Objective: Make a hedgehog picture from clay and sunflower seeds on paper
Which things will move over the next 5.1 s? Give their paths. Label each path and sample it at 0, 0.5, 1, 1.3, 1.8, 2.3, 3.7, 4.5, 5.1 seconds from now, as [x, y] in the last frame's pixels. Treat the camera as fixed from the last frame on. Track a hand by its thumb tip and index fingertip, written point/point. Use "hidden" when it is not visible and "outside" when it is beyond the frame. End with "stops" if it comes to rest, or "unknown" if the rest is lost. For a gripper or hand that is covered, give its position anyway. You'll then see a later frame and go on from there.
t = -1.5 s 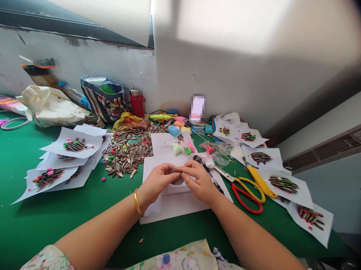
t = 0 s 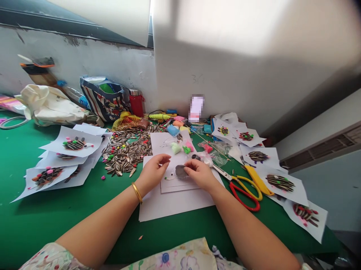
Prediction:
left hand: [169, 163]/[171, 159] [170, 167]/[173, 162] [176, 174]/[181, 175] [177, 177]/[185, 179] [179, 179]/[188, 178] [179, 180]/[186, 178] stops
right hand: [185, 169]/[184, 168] [183, 170]/[181, 170] [185, 170]/[182, 169] [187, 168]/[181, 168] [188, 167]/[181, 165] [190, 169]/[183, 163] [191, 174]/[182, 169] stops

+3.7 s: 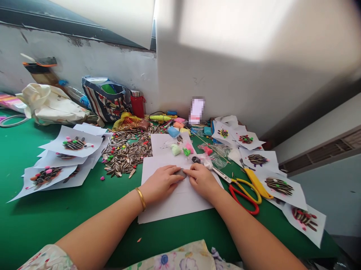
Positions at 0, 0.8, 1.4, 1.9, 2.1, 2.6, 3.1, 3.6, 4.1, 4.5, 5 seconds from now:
left hand: [178, 183]/[185, 179] [178, 183]/[185, 179] [177, 183]/[185, 179] [175, 184]/[182, 170] [175, 184]/[180, 164] stops
right hand: [191, 176]/[182, 171] [192, 176]/[184, 174] [194, 177]/[184, 176] [193, 180]/[183, 179] [193, 181]/[182, 179] [188, 184]/[177, 180] [186, 185]/[175, 181] [185, 185]/[174, 178] [185, 185]/[175, 179] [185, 184]/[173, 177] [184, 184]/[174, 176]

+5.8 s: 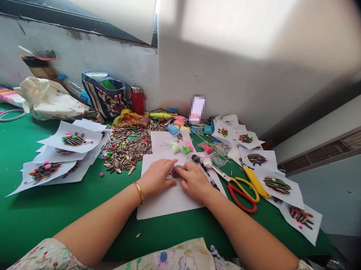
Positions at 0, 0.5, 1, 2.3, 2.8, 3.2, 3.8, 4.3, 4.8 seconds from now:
right hand: [182, 179]/[174, 170] [181, 176]/[174, 167] [181, 174]/[175, 167] [185, 172]/[178, 165] [186, 172]/[179, 165] [188, 171]/[180, 166] [190, 172]/[182, 167] [192, 175]/[184, 171] [184, 175]/[189, 175]

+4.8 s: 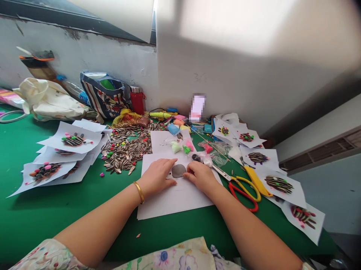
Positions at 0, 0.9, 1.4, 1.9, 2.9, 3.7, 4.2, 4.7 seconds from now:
right hand: [185, 174]/[189, 175] [179, 176]/[188, 174] [177, 176]/[186, 173] [176, 175]/[184, 173] [178, 174]/[185, 173] [182, 171]/[188, 170] [184, 171]/[187, 169] [182, 180]/[179, 172]

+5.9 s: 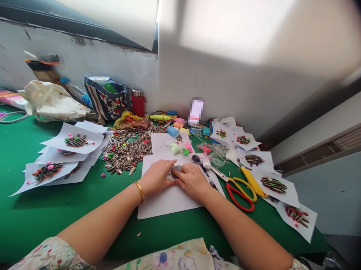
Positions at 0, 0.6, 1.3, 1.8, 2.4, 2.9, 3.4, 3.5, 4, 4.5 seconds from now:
right hand: [175, 180]/[172, 171] [176, 178]/[171, 170] [180, 174]/[176, 169] [181, 174]/[177, 169] [180, 173]/[176, 168] [178, 174]/[174, 168] [176, 176]/[172, 169] stops

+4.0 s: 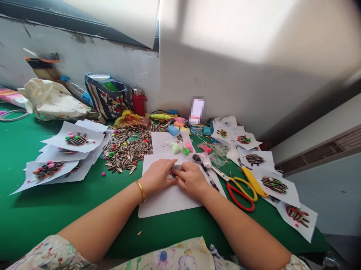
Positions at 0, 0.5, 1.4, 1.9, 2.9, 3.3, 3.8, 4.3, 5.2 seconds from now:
right hand: [177, 177]/[172, 171] [176, 177]/[170, 170] [178, 174]/[173, 166] [185, 169]/[181, 159] [188, 170]/[182, 160] [188, 170]/[182, 161] [188, 170]/[181, 161] [188, 172]/[180, 166] [190, 179]/[180, 176]

